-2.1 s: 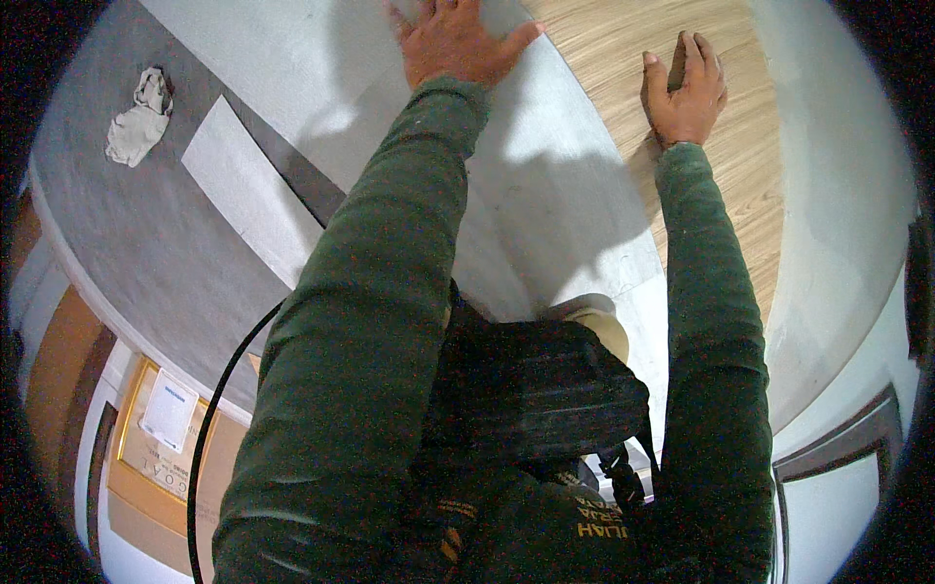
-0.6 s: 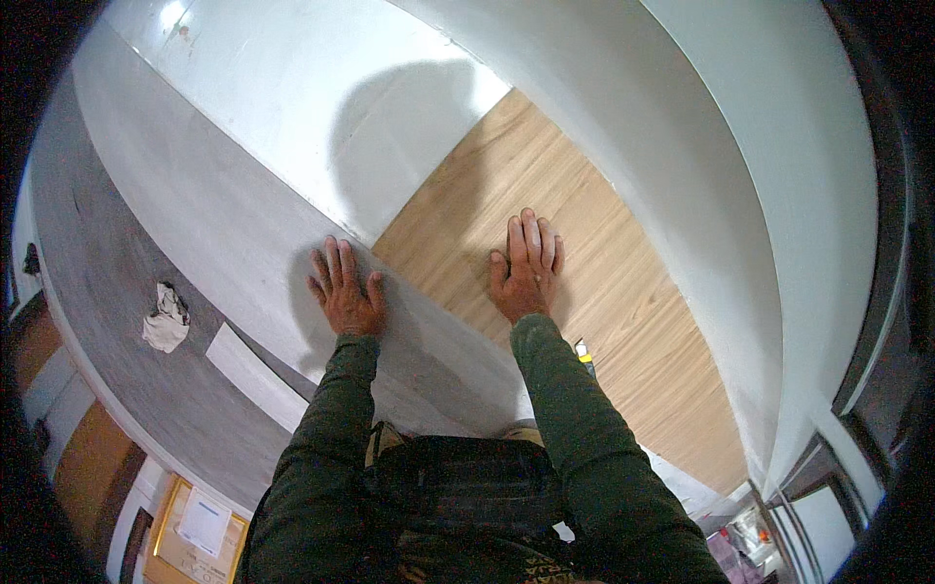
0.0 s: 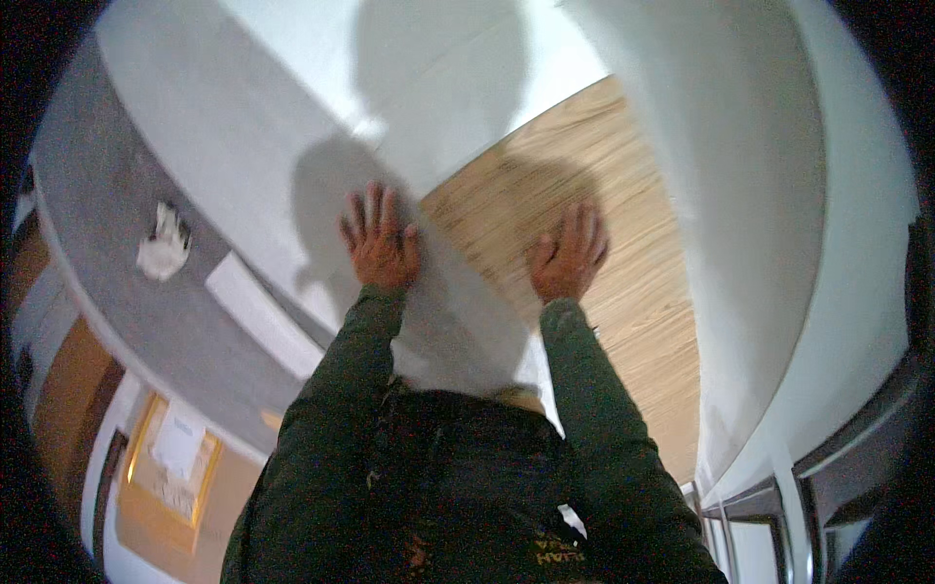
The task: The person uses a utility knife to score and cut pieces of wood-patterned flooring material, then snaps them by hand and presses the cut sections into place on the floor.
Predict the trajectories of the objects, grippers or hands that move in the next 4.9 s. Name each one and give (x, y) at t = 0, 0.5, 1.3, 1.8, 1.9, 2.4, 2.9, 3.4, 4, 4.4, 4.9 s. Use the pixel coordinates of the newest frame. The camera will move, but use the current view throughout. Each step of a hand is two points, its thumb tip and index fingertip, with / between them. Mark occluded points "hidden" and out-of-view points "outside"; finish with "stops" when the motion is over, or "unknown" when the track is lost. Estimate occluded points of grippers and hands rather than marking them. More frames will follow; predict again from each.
short wood-patterned flooring plank: (526, 168) (526, 168) (540, 157) (538, 203) (517, 241) (581, 496) outside outside outside outside outside
yellow and black utility knife: hidden hidden (594, 354) (600, 395) (588, 417) outside outside outside outside outside outside
left hand: (412, 226)/(390, 190) (418, 222)/(387, 185) (477, 198)/(455, 137) (483, 245)/(480, 223) (471, 313)/(477, 285) (495, 576)/(509, 559) outside outside outside outside outside
right hand: (549, 235)/(574, 207) (554, 232)/(578, 204) (575, 356)/(605, 347) (569, 381)/(588, 369) (558, 401)/(576, 382) outside/(628, 579) outside outside outside outside outside

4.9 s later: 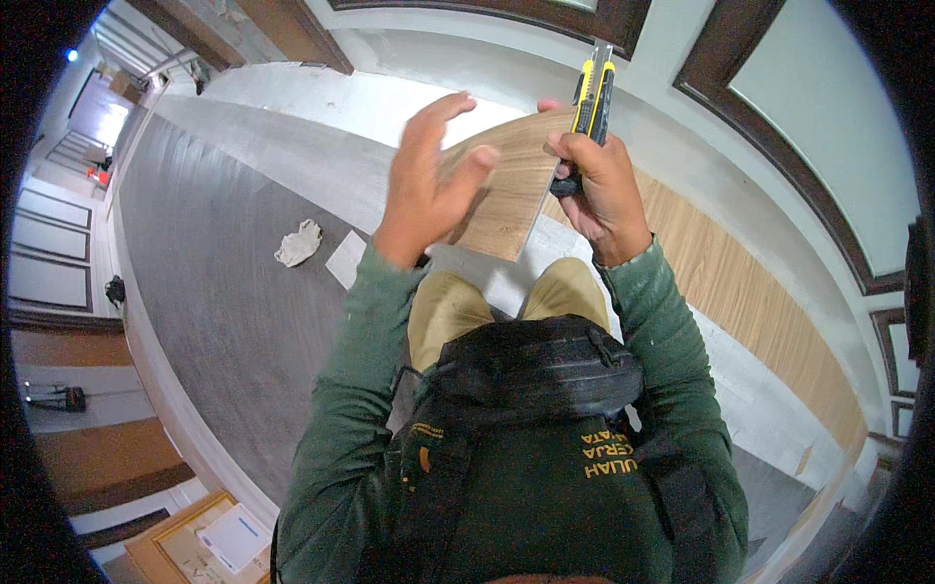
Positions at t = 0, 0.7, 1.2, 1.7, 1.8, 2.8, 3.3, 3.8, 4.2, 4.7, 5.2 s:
short wood-patterned flooring plank: (508, 187) (465, 243) (478, 265) (479, 267) (477, 268) (479, 275) (485, 280) stops
yellow and black utility knife: (590, 114) (553, 236) (543, 269) (533, 277) (529, 278) (528, 273) (526, 258) (520, 242) (524, 248) (520, 225) (523, 227)
left hand: (489, 152)/(473, 115) (436, 161)/(457, 187) (452, 192)/(470, 214) (451, 196)/(471, 213) (452, 197)/(473, 214) (465, 204)/(478, 228) (477, 208)/(487, 234) (478, 209)/(490, 234) (481, 207)/(493, 229) (485, 208)/(499, 233) (487, 211)/(503, 233)
right hand: (557, 138)/(544, 108) (567, 247)/(542, 215) (547, 283)/(529, 256) (536, 288)/(517, 266) (534, 288)/(517, 267) (530, 282)/(517, 261) (528, 265)/(519, 243) (523, 254)/(516, 235) (527, 254)/(517, 235) (523, 240)/(518, 222) (524, 241)/(520, 221)

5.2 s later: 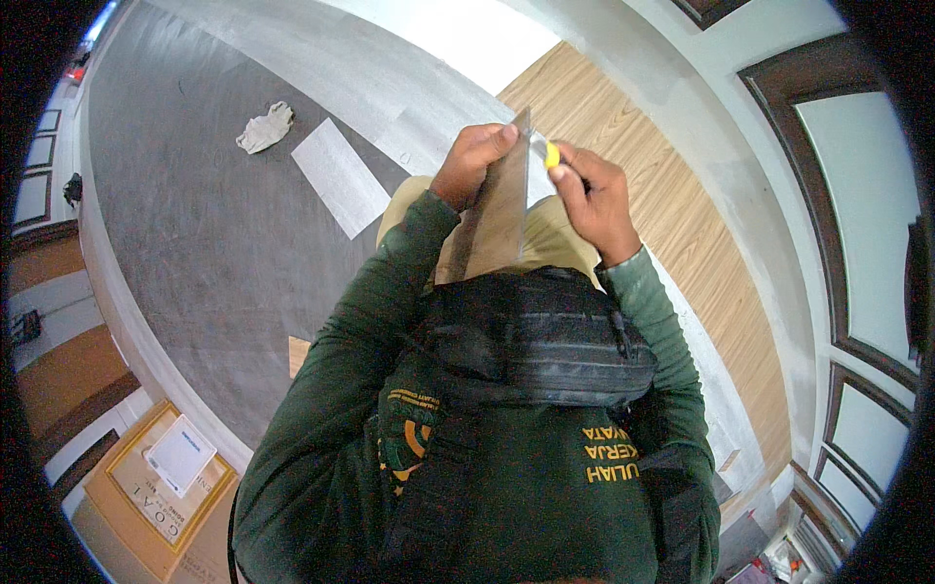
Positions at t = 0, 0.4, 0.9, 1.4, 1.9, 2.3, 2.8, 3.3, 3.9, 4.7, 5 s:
short wood-patterned flooring plank: (494, 212) (494, 211) (505, 217) (510, 223) (517, 219) (512, 196) (505, 188) (501, 200) stops
yellow and black utility knife: (554, 158) (553, 163) (566, 165) (578, 165) (600, 157) (617, 184) (608, 202) (575, 205) (555, 197) (548, 202) (546, 216)
left hand: (516, 127)/(524, 156) (515, 129)/(522, 155) (535, 132)/(539, 165) (547, 143)/(547, 176) (552, 143)/(547, 173) (544, 119)/(529, 135) (519, 95)/(519, 121) (509, 106)/(516, 136) (511, 113)/(516, 142) stops
right hand: (551, 174)/(551, 149) (552, 178)/(549, 153) (564, 181)/(563, 159) (576, 176)/(574, 157) (603, 165)/(590, 158) (633, 174)/(602, 158) (631, 181)/(591, 175) (572, 166)/(560, 189) (547, 159)/(546, 197) (541, 169)/(541, 201) (535, 184)/(543, 216)

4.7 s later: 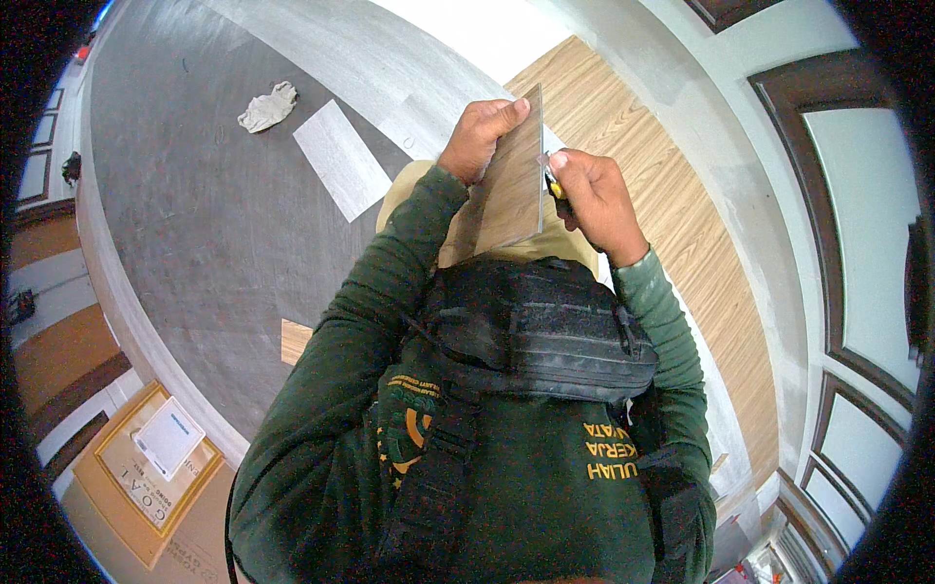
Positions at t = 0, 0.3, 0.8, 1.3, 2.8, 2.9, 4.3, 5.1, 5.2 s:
short wood-patterned flooring plank: (504, 187) (502, 187) (501, 180) (501, 177) (509, 176) (509, 176) (477, 161) (506, 167) (509, 168)
yellow and black utility knife: (557, 190) (555, 203) (550, 195) (548, 203) (561, 196) (560, 196) (590, 200) (604, 182) (599, 179)
left hand: (523, 101)/(525, 134) (518, 97)/(521, 130) (517, 94)/(519, 128) (518, 96)/(515, 129) (523, 93)/(529, 123) (523, 93)/(529, 124) (479, 71)/(494, 102) (528, 84)/(519, 112) (532, 89)/(518, 115)
right hand: (552, 156)/(549, 188) (545, 170)/(551, 203) (545, 163)/(549, 195) (541, 173)/(551, 207) (557, 165)/(562, 199) (557, 166)/(563, 200) (586, 168)/(580, 192) (580, 143)/(569, 138) (569, 143)/(564, 143)

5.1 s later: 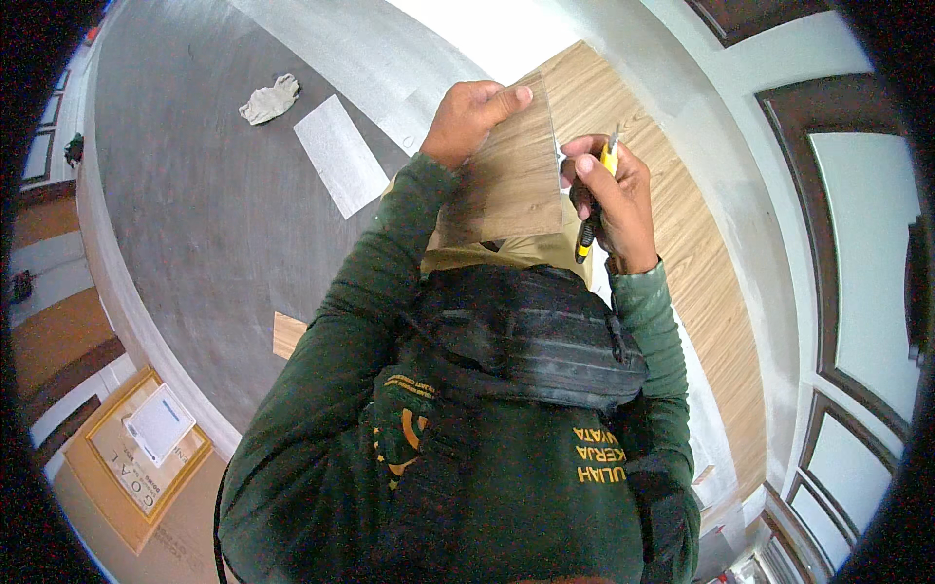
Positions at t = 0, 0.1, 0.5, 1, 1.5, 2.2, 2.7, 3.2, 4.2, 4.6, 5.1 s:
short wood-patterned flooring plank: (501, 175) (503, 177) (499, 185) (509, 189) (504, 191) (503, 190) (518, 174) (490, 175) (566, 100) (545, 123) (541, 131)
yellow and black utility knife: (598, 197) (594, 195) (605, 202) (576, 181) (564, 177) (558, 203) (611, 214) (617, 232) (663, 156) (640, 207) (636, 234)
left hand: (527, 92)/(518, 119) (531, 97)/(516, 122) (528, 101)/(522, 128) (537, 106)/(535, 135) (534, 108)/(536, 136) (530, 106)/(527, 138) (538, 100)/(518, 122) (574, 136)/(523, 116) (558, 209)/(571, 188) (527, 45)/(529, 38) (503, 64)/(502, 54)
right hand: (575, 157)/(565, 150) (565, 157)/(560, 155) (570, 175)/(573, 168) (571, 147)/(565, 177) (557, 143)/(559, 181) (548, 181)/(553, 206) (639, 156)/(600, 181) (646, 178)/(607, 174) (630, 113)/(643, 129) (582, 171)/(611, 179) (580, 188)/(604, 186)

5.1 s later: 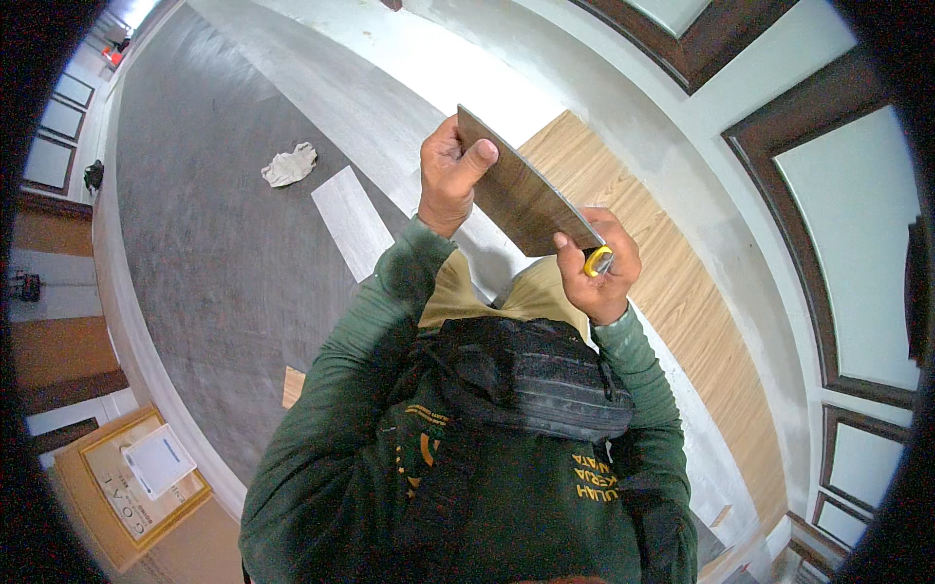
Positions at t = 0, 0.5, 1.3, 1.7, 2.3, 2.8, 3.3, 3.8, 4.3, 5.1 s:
short wood-patterned flooring plank: (523, 193) (527, 197) (513, 203) (510, 203) (497, 198) (506, 135) (517, 136) stops
yellow and black utility knife: (598, 261) (601, 260) (585, 245) (578, 220) (555, 192) (585, 202) (594, 209) stops
left hand: (491, 142)/(492, 132) (516, 146)/(506, 139) (505, 129)/(510, 135) (502, 133)/(504, 142) (468, 181)/(463, 201) (485, 119)/(475, 124) (500, 116)/(490, 120) (497, 115)/(489, 117) (498, 112)/(489, 112) (498, 111)/(492, 109)
right hand: (558, 237)/(576, 233) (565, 236)/(577, 221) (550, 231)/(563, 211) (555, 207)/(564, 210) (556, 178)/(561, 186) (578, 215)/(597, 204) (540, 174)/(555, 157) stops

